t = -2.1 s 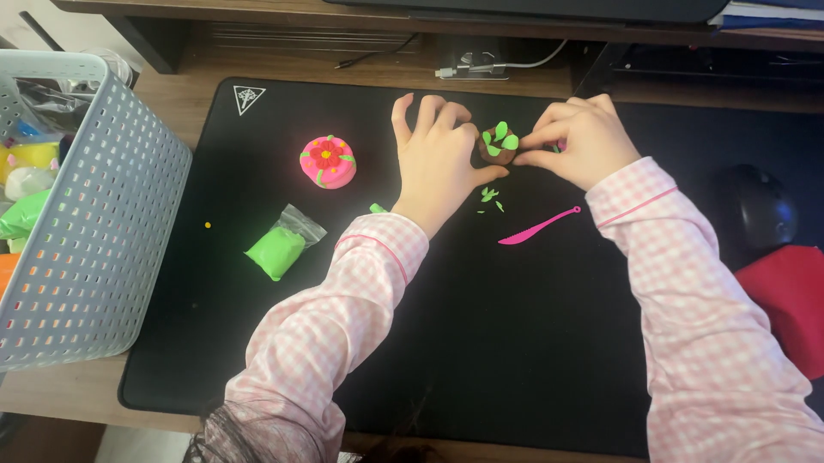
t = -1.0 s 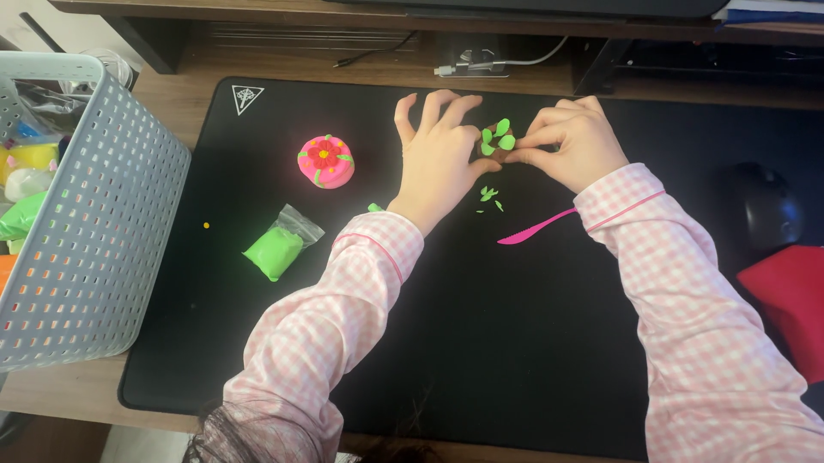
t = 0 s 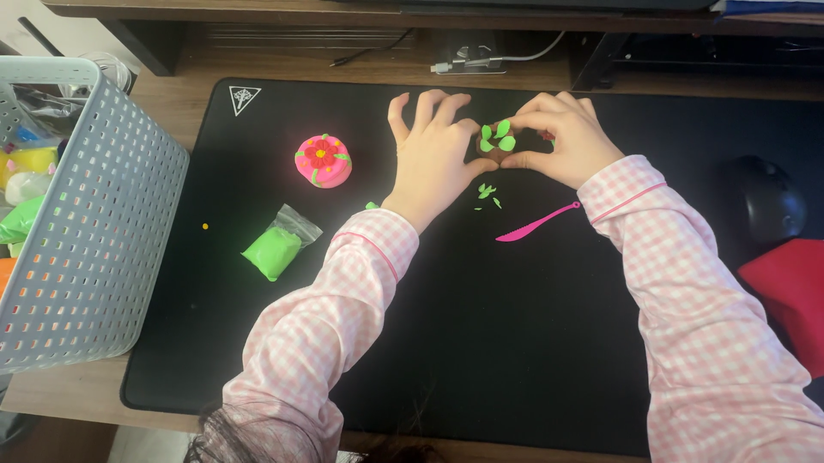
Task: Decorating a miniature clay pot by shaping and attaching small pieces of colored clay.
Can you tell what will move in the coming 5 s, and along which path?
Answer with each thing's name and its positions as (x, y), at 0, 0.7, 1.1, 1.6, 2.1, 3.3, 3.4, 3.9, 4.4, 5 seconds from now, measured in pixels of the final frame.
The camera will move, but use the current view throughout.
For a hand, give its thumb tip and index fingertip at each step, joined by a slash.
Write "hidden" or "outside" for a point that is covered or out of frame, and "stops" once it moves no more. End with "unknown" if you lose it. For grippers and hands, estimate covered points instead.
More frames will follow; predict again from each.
left hand: (492, 166)/(473, 135) (499, 167)/(474, 135) (495, 161)/(467, 125) (504, 163)/(462, 132) (493, 165)/(462, 141) (490, 173)/(474, 141) (488, 173)/(471, 138) (492, 170)/(472, 143) (437, 89)/(421, 69) (494, 170)/(465, 125)
right hand: (500, 168)/(504, 134) (586, 130)/(585, 127) (585, 130)/(583, 128) (582, 126)/(580, 127) (581, 126)/(579, 128) (510, 151)/(507, 145) (517, 137)/(515, 134) (590, 111)/(586, 113) (525, 155)/(525, 151) (505, 146)/(501, 145)

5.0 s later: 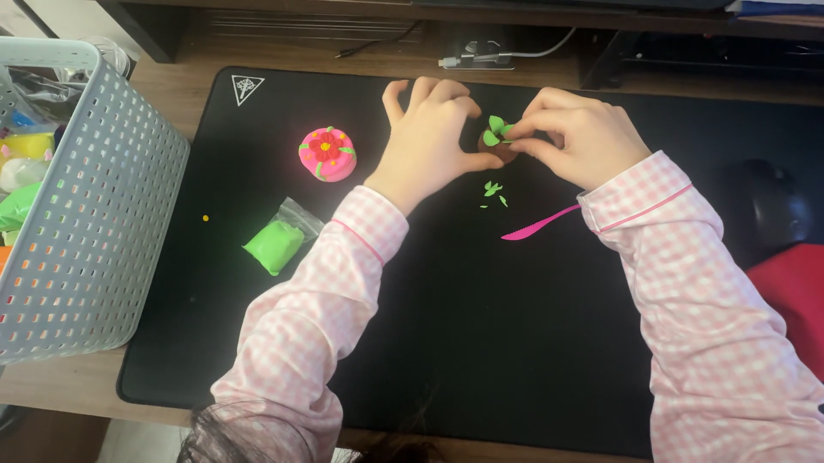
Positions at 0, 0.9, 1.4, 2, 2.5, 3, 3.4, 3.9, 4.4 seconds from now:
green clay leaf: (507, 131) (504, 134) (510, 132) (517, 124) (530, 115) (508, 105) (504, 93) (496, 107) (503, 117)
left hand: (502, 167)/(473, 121) (511, 155)/(473, 148) (510, 166)/(474, 118) (517, 128)/(507, 132) (519, 120)/(504, 112) (502, 108)/(494, 119) (495, 101)/(492, 108) (484, 111)/(486, 123) (493, 118)/(493, 132)
right hand: (514, 143)/(509, 142) (513, 134)/(514, 140) (522, 123)/(518, 118) (525, 136)/(531, 124) (533, 129)/(548, 108) (538, 117)/(536, 111) (515, 127)/(512, 122) (498, 134)/(497, 124) (500, 138)/(499, 130)

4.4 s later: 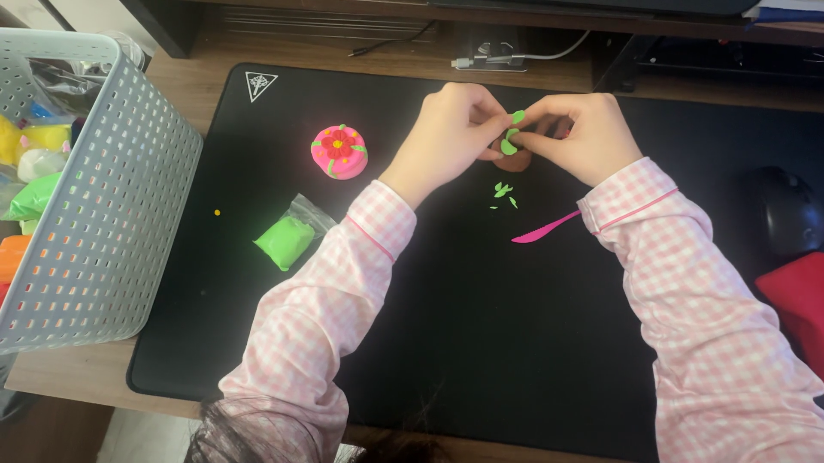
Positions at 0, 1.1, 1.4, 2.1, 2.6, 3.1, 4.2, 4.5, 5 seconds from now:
green clay leaf: (518, 117) (514, 116) (515, 115) (513, 117) (508, 109) (511, 105) (530, 67) (518, 51) (517, 55)
green clay leaf: (512, 132) (511, 145) (517, 142) (514, 140) (528, 129) (530, 125) (546, 97) (525, 142) (523, 155)
green clay leaf: hidden hidden hidden hidden (523, 130) (526, 127) (526, 109) (515, 91) (514, 92)
left hand: (507, 118)/(508, 132) (505, 116)/(500, 132) (503, 117)/(499, 133) (503, 118)/(498, 133) (499, 110)/(496, 124) (504, 106)/(501, 119) (520, 74)/(516, 84) (507, 57)/(506, 70) (507, 61)/(507, 72)
right hand: (513, 139)/(512, 131) (519, 151)/(513, 145) (516, 151)/(511, 142) (521, 146)/(518, 139) (530, 129)/(528, 115) (539, 128)/(534, 116) (552, 105)/(549, 91) (534, 148)/(526, 143) (530, 164)/(522, 160)

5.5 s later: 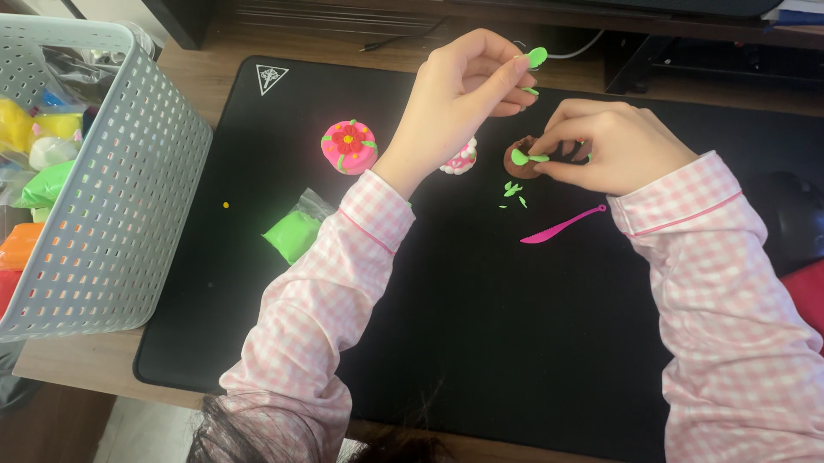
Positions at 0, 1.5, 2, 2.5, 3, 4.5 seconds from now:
green clay leaf: (536, 57) (555, 80) (547, 73) (539, 59) (535, 99) (551, 92)
green clay leaf: (530, 91) (552, 109) (554, 100) (558, 110) (532, 143) (537, 142)
left hand: (527, 62)/(522, 74) (543, 82)/(546, 96) (537, 77)/(543, 88) (526, 63)/(534, 73) (528, 100)/(524, 110) (526, 97)/(528, 104)
right hand: (543, 168)/(533, 161) (551, 120)/(551, 98) (560, 99)/(561, 98) (562, 111)/(558, 101) (534, 143)/(529, 134) (557, 98)/(562, 94)

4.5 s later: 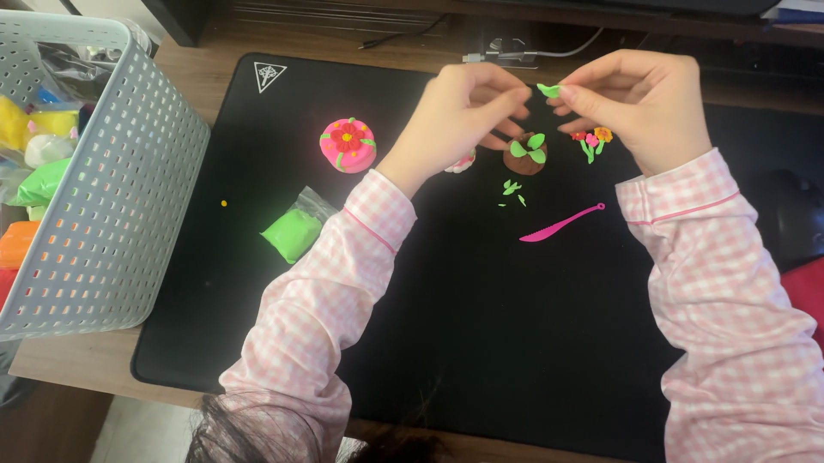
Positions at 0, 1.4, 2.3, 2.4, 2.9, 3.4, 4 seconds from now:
green clay leaf: (550, 90) (526, 134) (529, 135) (529, 135) hidden hidden (527, 140)
left hand: (525, 95)/(527, 102) (534, 167)/(504, 153) (505, 127)/(508, 117) (512, 123)/(509, 122) (519, 133)/(521, 136) (522, 130)/(517, 135) (511, 125)/(509, 137)
right hand: (556, 96)/(561, 92) (528, 138)/(526, 130) (541, 135)/(550, 138) (541, 140)/(549, 140) (538, 143)/(550, 144) (536, 145)/(548, 143) (544, 136)/(551, 133)

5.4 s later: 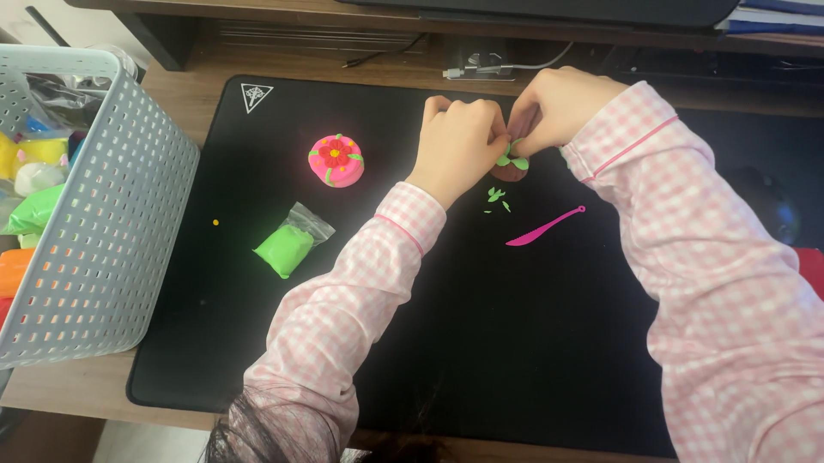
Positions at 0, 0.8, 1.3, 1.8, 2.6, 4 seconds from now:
left hand: (490, 137)/(493, 144) (493, 138)/(495, 144) (515, 137)/(500, 150) (501, 138)/(498, 152) (501, 141)/(497, 154) (491, 134)/(493, 153)
right hand: (517, 153)/(512, 146) (522, 136)/(515, 130) (523, 144)/(523, 151) (526, 145)/(526, 149) (518, 150)/(525, 144) (528, 139)/(515, 154)

